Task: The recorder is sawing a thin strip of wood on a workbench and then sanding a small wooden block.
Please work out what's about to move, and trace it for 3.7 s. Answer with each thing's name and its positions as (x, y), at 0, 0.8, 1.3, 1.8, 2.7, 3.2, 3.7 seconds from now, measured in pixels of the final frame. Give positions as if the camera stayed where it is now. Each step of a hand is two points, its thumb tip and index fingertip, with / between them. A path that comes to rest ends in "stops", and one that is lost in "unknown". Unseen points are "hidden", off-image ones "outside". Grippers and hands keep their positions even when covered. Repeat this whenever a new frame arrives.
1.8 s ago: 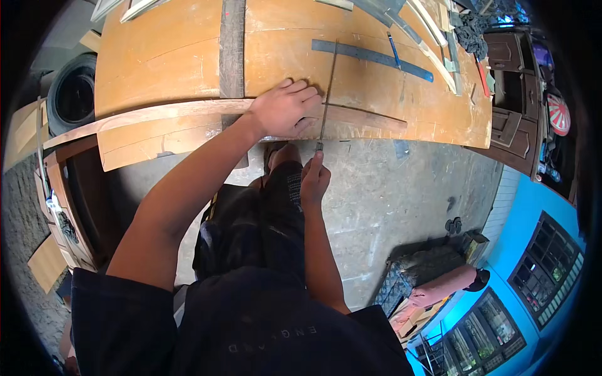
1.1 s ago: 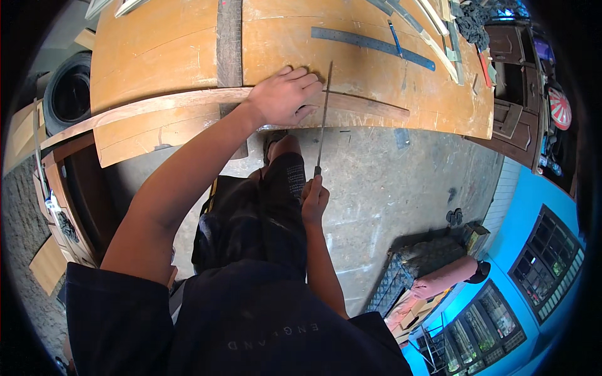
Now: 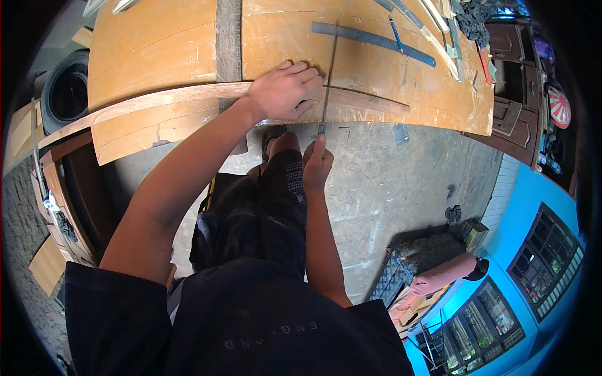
narrow hand saw: (327, 90) (325, 120) (327, 105) (329, 88) (327, 100) (325, 117) (324, 134)
right hand: (325, 136)/(312, 160) (322, 166)/(313, 190) (324, 154)/(313, 179) (325, 135)/(312, 160) (324, 146)/(312, 173) (320, 162)/(312, 185) (318, 177)/(310, 198)

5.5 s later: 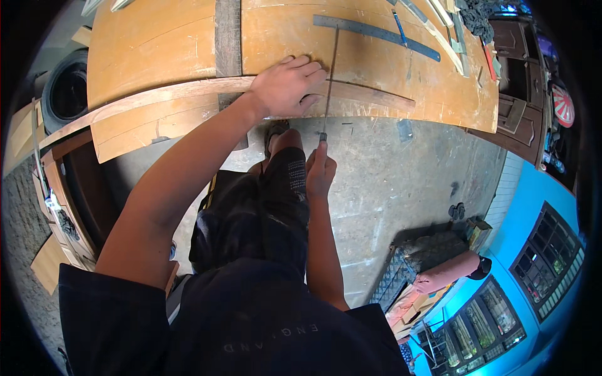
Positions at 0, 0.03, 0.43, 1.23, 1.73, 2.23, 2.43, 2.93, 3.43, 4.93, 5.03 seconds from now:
narrow hand saw: (328, 96) (328, 95) (331, 87) (326, 107) (327, 102) (329, 114) (335, 72) (327, 98) (329, 88) (330, 77) (330, 76)
right hand: (324, 150)/(314, 176) (324, 147)/(313, 173) (326, 140)/(315, 169) (325, 150)/(315, 178) (326, 147)/(317, 176) (327, 158)/(318, 186) (330, 123)/(318, 150) (329, 142)/(316, 172) (327, 137)/(318, 163) (318, 117)/(320, 122) (318, 117)/(319, 123)

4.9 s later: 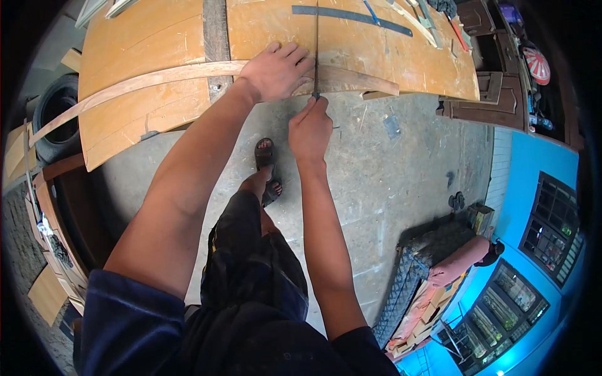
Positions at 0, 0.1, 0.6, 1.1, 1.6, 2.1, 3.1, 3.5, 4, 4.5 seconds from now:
narrow hand saw: (316, 61) (315, 60) (316, 58) (319, 58) (319, 60) (320, 61) (317, 65) (314, 103) (314, 113) (315, 110)
left hand: (304, 78)/(306, 61) (303, 79)/(305, 63) (305, 75)/(303, 58) (299, 57)/(290, 53) (300, 58)/(290, 55) (300, 56)/(289, 55) (297, 55)/(286, 54) stops
right hand: (309, 101)/(311, 107) (309, 101)/(311, 108) (311, 96)/(312, 103) (312, 97)/(312, 104) (320, 98)/(311, 111) (321, 103)/(314, 112) (316, 105)/(311, 114) (313, 142)/(308, 147) (313, 149)/(305, 157) (315, 144)/(308, 151)

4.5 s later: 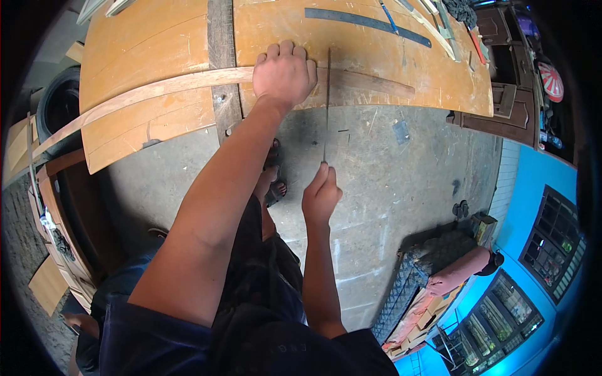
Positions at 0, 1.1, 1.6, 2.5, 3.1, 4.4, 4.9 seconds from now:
narrow hand saw: (327, 120) (325, 124) (325, 118) (333, 71) (329, 91) (338, 119) (332, 121)
right hand: (325, 157)/(317, 162) (320, 164)/(314, 167) (321, 158)/(318, 161) (325, 122)/(321, 125) (324, 137)/(319, 139) (338, 173)/(322, 181) (335, 172)/(322, 185)

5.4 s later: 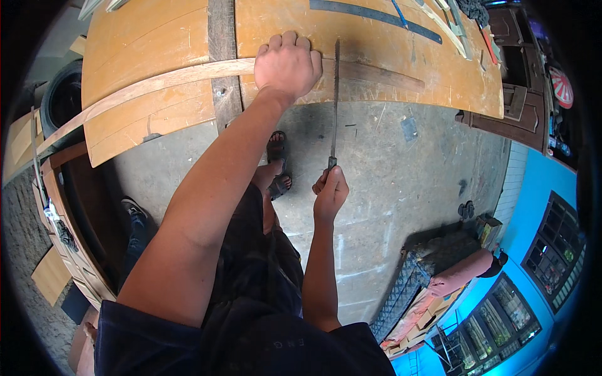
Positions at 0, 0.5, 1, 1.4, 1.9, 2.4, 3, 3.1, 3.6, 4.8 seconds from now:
narrow hand saw: (335, 115) (334, 115) (331, 115) (337, 61) (340, 53) (337, 57) (333, 99) (332, 116) (336, 115) (325, 114)
right hand: (338, 167)/(324, 180) (336, 166)/(323, 179) (331, 168)/(317, 180) (339, 121)/(324, 140) (341, 114)/(323, 140) (336, 116)/(320, 141) (331, 149)/(316, 173) (330, 164)/(315, 188) (336, 167)/(326, 191) (315, 166)/(304, 185)

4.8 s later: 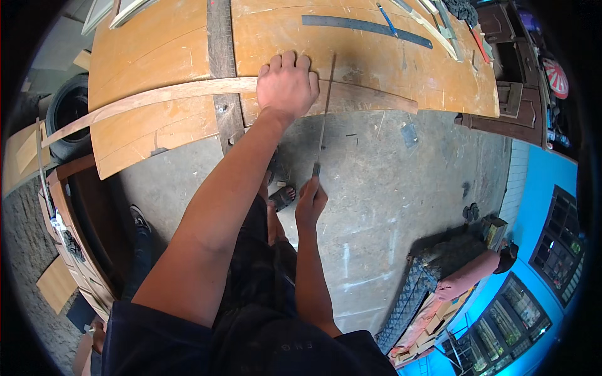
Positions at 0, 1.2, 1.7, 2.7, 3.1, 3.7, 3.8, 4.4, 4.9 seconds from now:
narrow hand saw: (324, 125) (326, 128) (327, 109) (338, 65) (335, 71) (339, 70) (336, 71) (332, 95) (327, 117)
right hand: (316, 176)/(306, 195) (324, 165)/(313, 188) (324, 163)/(311, 187) (327, 126)/(313, 150) (328, 131)/(315, 157) (332, 124)/(318, 152) (332, 123)/(318, 151) (327, 148)/(314, 173) (321, 162)/(308, 187)

